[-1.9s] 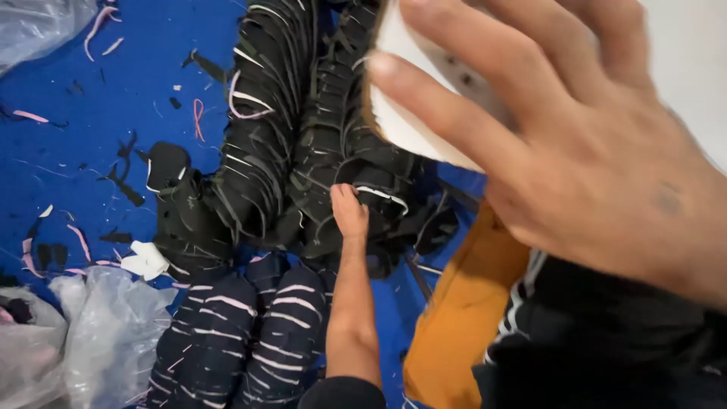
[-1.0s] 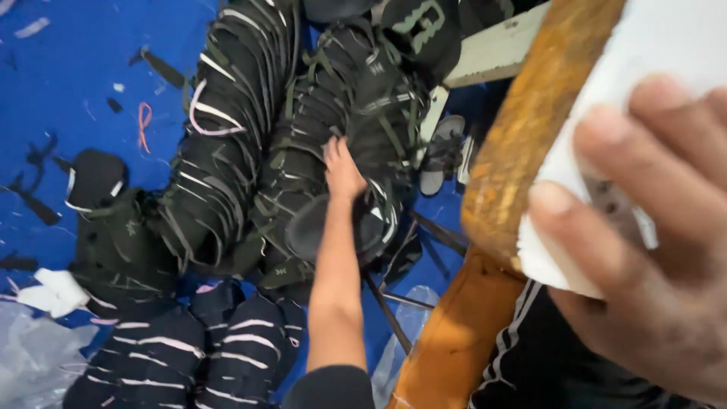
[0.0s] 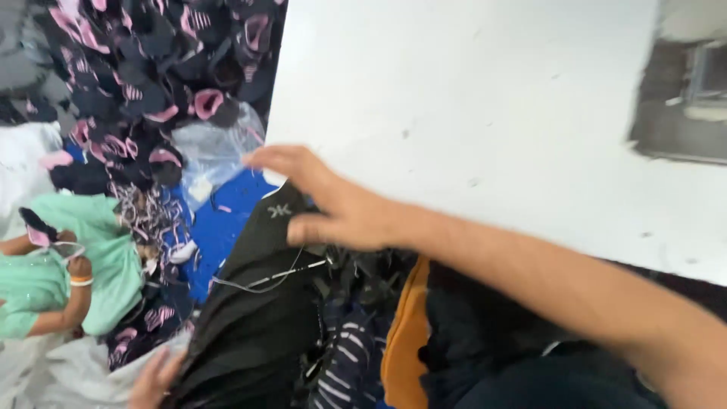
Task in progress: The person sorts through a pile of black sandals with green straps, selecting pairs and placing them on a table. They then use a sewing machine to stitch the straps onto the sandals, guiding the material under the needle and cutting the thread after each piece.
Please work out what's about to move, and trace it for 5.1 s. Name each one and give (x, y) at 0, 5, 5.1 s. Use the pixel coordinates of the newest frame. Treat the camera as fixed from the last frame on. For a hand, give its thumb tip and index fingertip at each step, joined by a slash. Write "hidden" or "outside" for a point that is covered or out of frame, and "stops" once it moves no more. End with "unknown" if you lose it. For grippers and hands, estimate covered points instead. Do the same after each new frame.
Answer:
long stack of black shoe uppers: (252, 312) hidden outside
small bunch of black shoe uppers: hidden (409, 296) (386, 293)
left hand: (194, 379)/(171, 336) (384, 305)/(383, 305) (360, 309)/(361, 305)

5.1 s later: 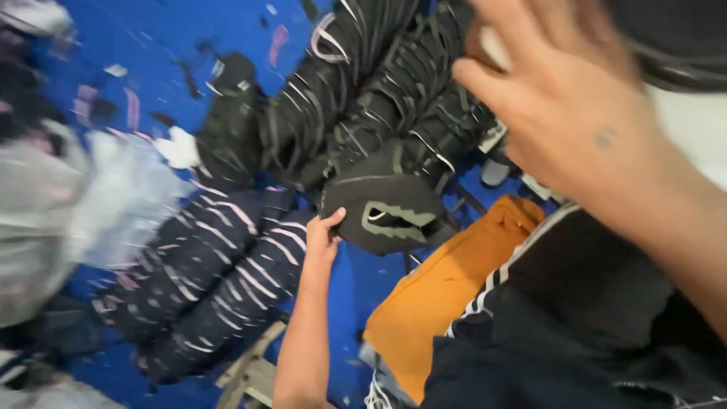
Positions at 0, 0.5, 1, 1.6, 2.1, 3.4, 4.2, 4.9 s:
long stack of black shoe uppers: (676, 40) (676, 40) (676, 40) (676, 40) (676, 40) (676, 40) (676, 40) outside
small bunch of black shoe uppers: (384, 210) (355, 216) hidden hidden hidden outside outside outside
left hand: (345, 214)/(344, 208) (299, 230)/(326, 214) outside unknown
right hand: (522, 107)/(474, 69) outside outside outside outside outside outside unknown

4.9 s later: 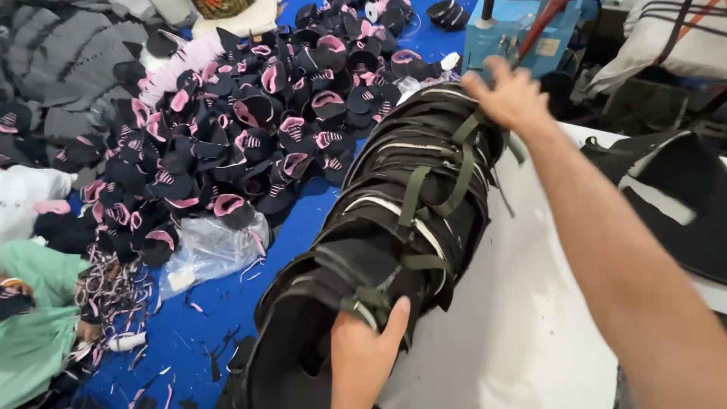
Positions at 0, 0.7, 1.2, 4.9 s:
long stack of black shoe uppers: (409, 204) (391, 215) (391, 177) hidden
small bunch of black shoe uppers: (324, 324) (328, 284) (334, 223) hidden
left hand: (400, 302)/(379, 291) (417, 229)/(393, 207) (432, 139)/(399, 129) (422, 380)/(418, 376)
right hand: (470, 79)/(490, 63) (447, 95)/(443, 93) (462, 270)/(460, 240) outside/(367, 403)

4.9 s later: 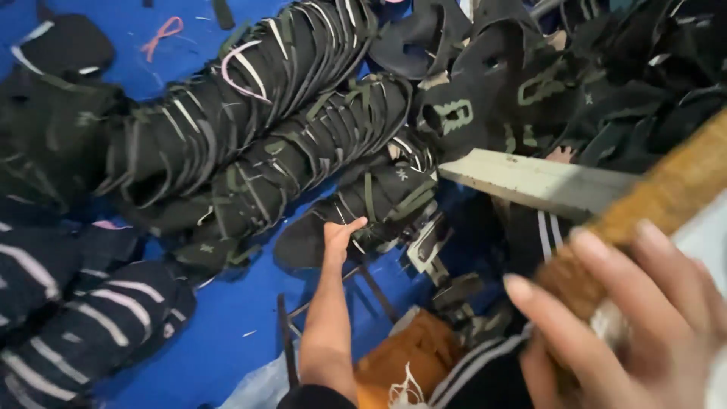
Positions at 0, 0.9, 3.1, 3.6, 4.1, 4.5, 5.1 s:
stack of black shoe uppers: (363, 210) (579, 291) hidden hidden hidden (673, 202) (673, 202)
short stack of black shoe uppers: hidden hidden (372, 208) (359, 229) (356, 250) (349, 302) outside

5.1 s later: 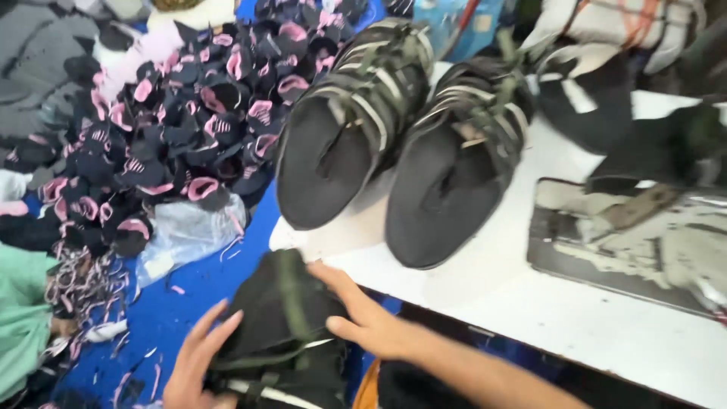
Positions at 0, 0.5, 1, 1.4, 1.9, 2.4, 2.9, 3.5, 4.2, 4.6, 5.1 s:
stack of black shoe uppers: (460, 159) (460, 159) (477, 108) (470, 103) stops
short stack of black shoe uppers: (278, 335) (418, 254) (422, 211) (420, 211) (417, 198) stops
black shoe upper with white trim: hidden hidden hidden (393, 244) (299, 207) (306, 193) stops
black shoe upper with long green strap: hidden hidden hidden hidden (417, 232) (417, 232) (410, 242) (579, 254) (513, 258) (533, 255) (530, 271)
left hand: (239, 376)/(235, 317) (403, 258)/(380, 234) (472, 180)/(436, 156) (447, 197)/(436, 179) (318, 152)/(314, 152) (363, 196)/(359, 185) (481, 242)/(471, 245) (615, 373)/(606, 357) (591, 331)/(577, 297) (604, 330)/(585, 293) (592, 346)/(571, 311)
right hand: (327, 317)/(314, 265) (526, 149)/(521, 136) (484, 104)/(481, 88) (449, 182)/(444, 149) (462, 187)/(466, 149) (510, 167)/(531, 141) (479, 175)/(486, 144) (616, 371)/(639, 364) outside/(574, 404) (599, 403)/(578, 402) outside

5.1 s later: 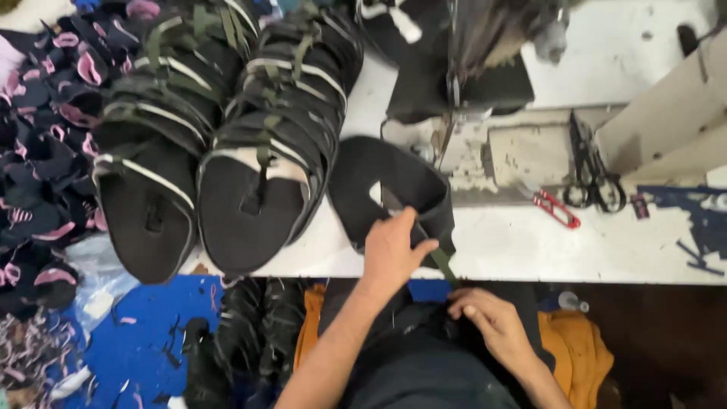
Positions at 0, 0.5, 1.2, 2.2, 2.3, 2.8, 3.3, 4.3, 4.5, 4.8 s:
black shoe upper with long green strap: (389, 199) (460, 228) (455, 151) (443, 130) (443, 130) (443, 130) (443, 130) (451, 130) stops
black shoe upper with green detail: (454, 89) (454, 89) (454, 89) (422, 14) (421, 9) outside hidden hidden hidden hidden
black shoe upper with cream patch: (403, 25) (403, 25) (403, 25) (403, 25) (403, 25) (391, 4) hidden hidden hidden hidden
red thread snips: (551, 207) (551, 207) (551, 207) (528, 64) (484, 54) (491, 114) (496, 161) (509, 168) (512, 170) (517, 173)
left hand: (437, 245)/(413, 224) (465, 258)/(449, 207) (429, 115)/(425, 109) (448, 22)/outside (448, 19)/outside (404, 24)/(382, 10) (383, 69)/(392, 62) (428, 153)/(436, 143) (427, 152)/(435, 146) (423, 140)/(432, 134)
right hand: (466, 307)/(458, 307) (477, 231)/(480, 206) (476, 111)/(495, 103) (533, 75)/(546, 58) (506, 58)/(513, 46) (521, 157)/(528, 155) (503, 168)/(510, 147) (462, 111)/(474, 74) (462, 107)/(470, 74) (467, 99)/(479, 83)

